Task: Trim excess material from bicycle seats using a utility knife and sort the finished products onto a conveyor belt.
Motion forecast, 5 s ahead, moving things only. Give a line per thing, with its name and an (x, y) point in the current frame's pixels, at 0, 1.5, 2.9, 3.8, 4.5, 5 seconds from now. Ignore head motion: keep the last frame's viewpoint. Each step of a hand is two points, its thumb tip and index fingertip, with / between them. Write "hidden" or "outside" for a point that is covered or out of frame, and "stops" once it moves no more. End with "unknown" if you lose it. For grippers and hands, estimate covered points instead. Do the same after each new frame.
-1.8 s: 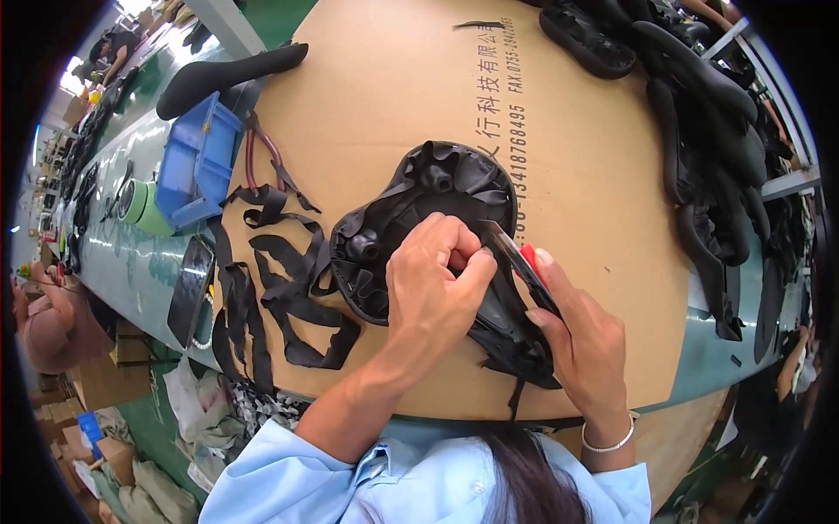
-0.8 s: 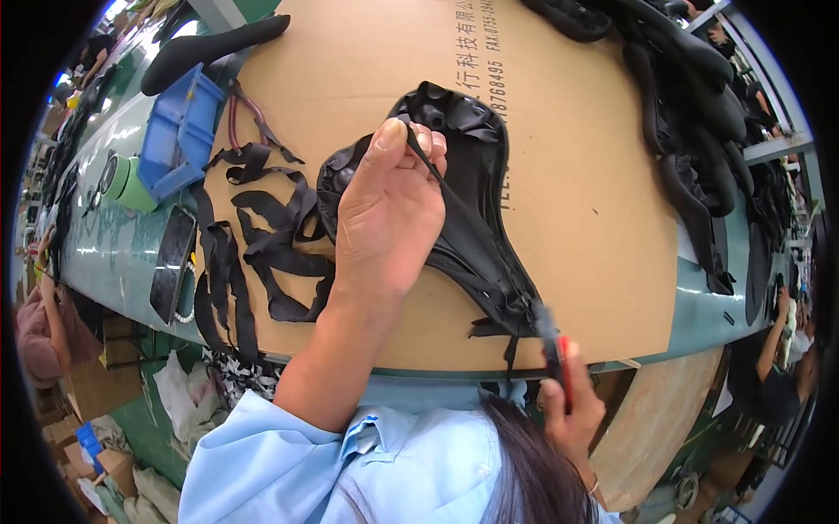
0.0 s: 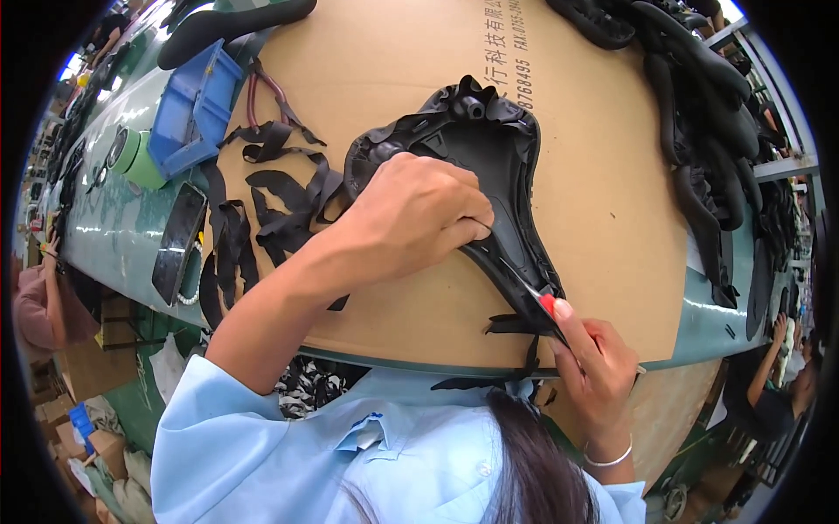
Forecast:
red utility knife: (547, 304) (518, 368) (550, 343) (524, 198) (526, 281) (518, 280)
black bicycle seat: (465, 183) (471, 238) (443, 241) (376, 220) (402, 230) (395, 217)
long black trim strip: hidden hidden (496, 255) (458, 165) (479, 113) (467, 138)
short black trim scrap: (496, 242) (511, 180) hidden hidden hidden hidden
left hand: (477, 233)/(477, 219) (525, 145)/(525, 140) (467, 230)/(465, 253) (468, 169)/(445, 160) (525, 127)/(499, 93) (466, 117)/(433, 132)
right hand: (557, 341)/(565, 299) (523, 395)/(528, 321) (546, 374)/(568, 319) (541, 234)/(531, 175) (531, 311)/(550, 247) (521, 305)/(524, 242)

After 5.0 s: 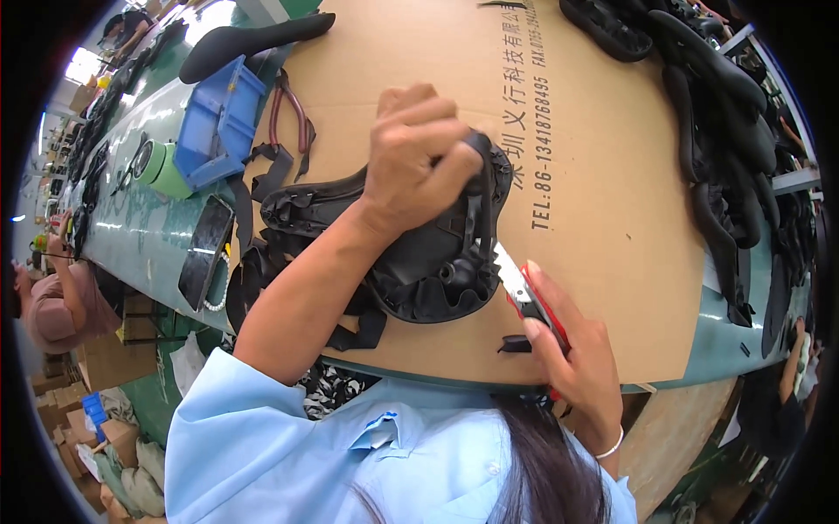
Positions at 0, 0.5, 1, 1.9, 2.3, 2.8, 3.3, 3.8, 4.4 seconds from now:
red utility knife: (530, 301) (585, 247) (564, 259) (548, 288) (572, 270) (539, 317) (572, 212) (648, 256) (632, 281)
black bicycle seat: (413, 236) (445, 268) (427, 282) (440, 295) (446, 296) (453, 283) (456, 284) outside outside
long black trim strip: (481, 164) (434, 185) (416, 115) (419, 164) (430, 198) (309, 182) (266, 313) hidden hidden
left hand: (479, 143)/(448, 157) (391, 141)/(432, 175) (296, 9)/(317, 54) (406, 137)/(412, 149) (461, 153)/(455, 203) (195, 156)/(247, 177) (277, 325)/(263, 261) outside outside
right hand: (532, 325)/(536, 264) (603, 269)/(594, 214) (578, 295)/(567, 231) (569, 324)/(555, 255) (588, 304)/(571, 233) (547, 353)/(549, 291) (529, 270)/(560, 207) (642, 255)/(652, 236) (610, 279)/(621, 269)

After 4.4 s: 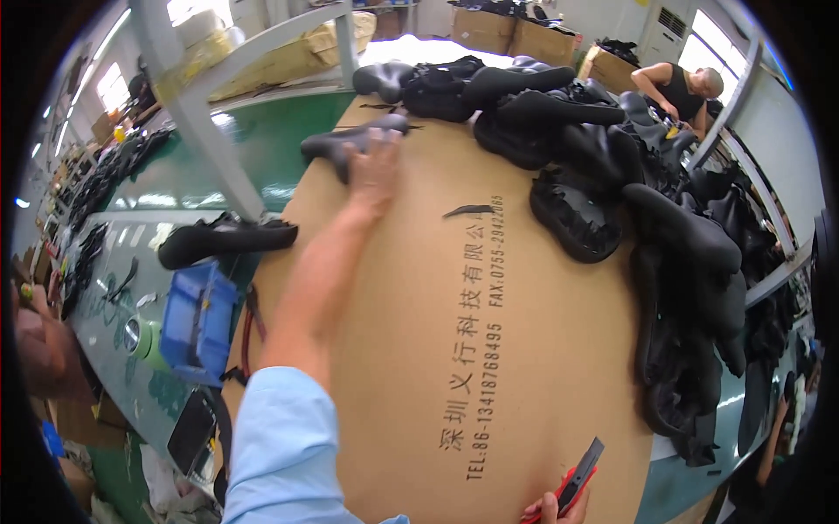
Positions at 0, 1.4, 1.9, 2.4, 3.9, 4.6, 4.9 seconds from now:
red utility knife: (572, 487) (521, 504) (472, 485) outside outside outside outside
black bicycle seat: (349, 141) (264, 189) stops
black bicycle seat: (575, 217) (412, 450) (398, 460) (397, 479) (386, 469) (392, 476) (390, 485)
short black trim scrap: hidden hidden hidden hidden hidden (454, 477) (452, 453)
short black trim scrap: hidden hidden hidden (447, 503) outside stops
left hand: (385, 163)/(389, 142) (463, 463)/(439, 457) (440, 471)/(429, 472) (436, 495)/(432, 491) (432, 512)/(426, 505) (465, 483)/(459, 477) (446, 457)/(452, 445)
right hand: (549, 490)/(564, 476) (496, 523)/(515, 501) (483, 506)/(492, 474) outside outside outside/(482, 504) outside

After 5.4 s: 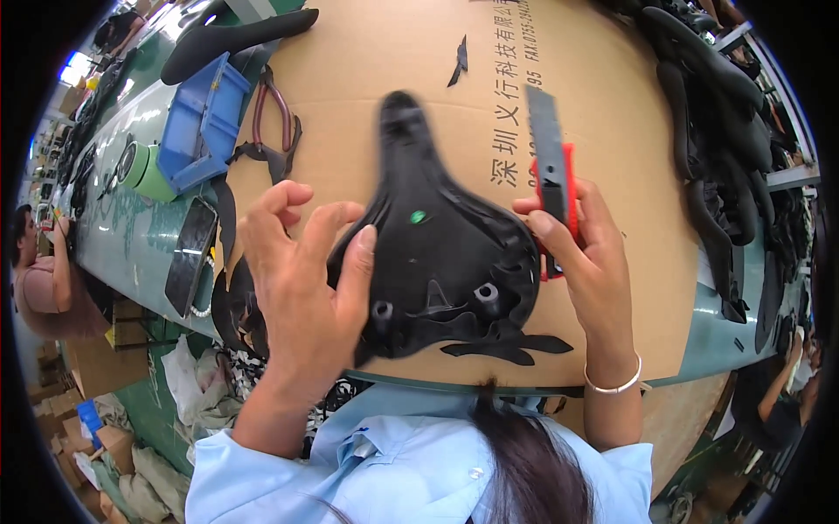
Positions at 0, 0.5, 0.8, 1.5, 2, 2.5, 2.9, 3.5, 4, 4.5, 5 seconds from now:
red utility knife: (553, 183) (561, 281) (553, 300) (539, 296) (538, 296) (537, 358) (600, 269) (585, 331) (613, 340) (585, 365) (688, 191)
black bicycle seat: (430, 249) (407, 258) (422, 268) (416, 247) (453, 261) (448, 241) (462, 298) (458, 359) (480, 357) (479, 352) (477, 156)
long black trim strip: hidden hidden (473, 251) (504, 185) (490, 175) (477, 166) (450, 204) (476, 128) (506, 292) (340, 214) (308, 234)
left hand: (376, 229)/(364, 210) (488, 267)/(470, 269) (452, 238)/(446, 261) (533, 131)/(526, 150) (487, 218)/(492, 186) (485, 151)/(461, 159) (420, 187)/(420, 213) outside (519, 289)/(493, 255) (333, 174)/(338, 217) (435, 57)/(445, 77)
right hand: (538, 214)/(541, 194) (574, 304)/(549, 254) (573, 338)/(562, 279) (530, 326)/(549, 265) (547, 329)/(549, 268) (538, 385)/(552, 328) (607, 294)/(597, 240) (602, 368)/(597, 301) (618, 372)/(625, 310) (574, 400)/(593, 339) (653, 207)/(667, 181)

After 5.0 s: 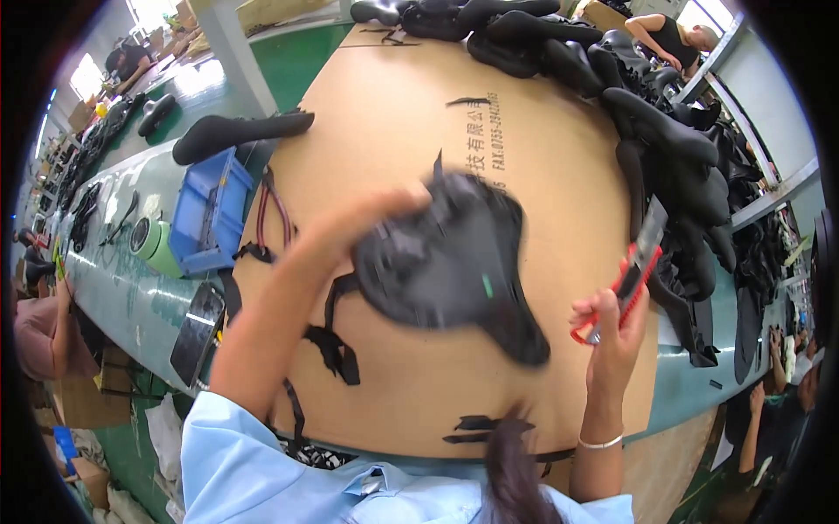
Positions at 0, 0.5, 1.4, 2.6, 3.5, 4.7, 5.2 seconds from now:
red utility knife: (633, 275) (608, 350) (520, 293) (516, 288) (525, 336) (558, 387) (586, 409)
black bicycle seat: (452, 262) (288, 39) (288, 39) hidden hidden hidden hidden
black bicycle seat: (634, 190) (634, 190) (425, 309) (425, 305) (423, 312) (431, 307) (438, 311)
left hand: (416, 184)/(424, 198) (602, 168)/(594, 158) (466, 320)/(462, 317) (482, 305)/(460, 314) (470, 325)/(457, 332) (503, 356)/(497, 349) (490, 413)/(483, 389)
right hand: (599, 297)/(616, 269) (591, 354)/(597, 344) (505, 325)/(528, 285) (493, 323)/(513, 292) (532, 355)/(531, 310) (577, 410)/(561, 369) (572, 426)/(600, 386)

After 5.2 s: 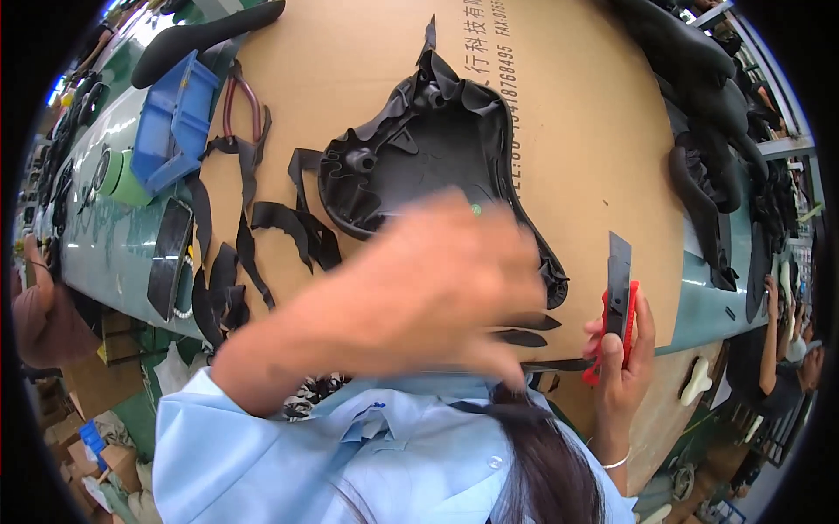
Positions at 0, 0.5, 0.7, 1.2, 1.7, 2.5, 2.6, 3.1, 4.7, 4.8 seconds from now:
red utility knife: (616, 312) (547, 290) (582, 300) (623, 248) (523, 310) (559, 212) (568, 260) (539, 325) (511, 269) (502, 307)
black bicycle seat: (439, 170) (434, 175) (434, 173) (441, 189) (433, 182) (388, 238) (392, 238) (395, 236) (380, 200) (385, 181)
long black trim strip: hidden hidden hidden hidden hidden hidden hidden (467, 258) (460, 150) (419, 117)
short black trim scrap: hidden (488, 246) (494, 247) (535, 215) (508, 141) hidden hidden hidden hidden hidden
left hand: (514, 306)/(502, 274) (468, 227)/(462, 217) (469, 228)/(461, 219) (511, 211)/(505, 203) (526, 112)/(520, 115) (488, 256)/(455, 260) (488, 258)/(462, 269) (428, 229)/(430, 248) (446, 139)/(425, 145) (414, 76)/(398, 93)
right hand: (601, 331)/(631, 285) (560, 320)/(533, 277) (606, 327)/(566, 283) (625, 270)/(609, 225) (539, 313)/(524, 253) (557, 234)/(565, 187) (571, 278)/(576, 221) (540, 362)/(550, 305) (514, 284)/(506, 232) (500, 327)/(507, 270)

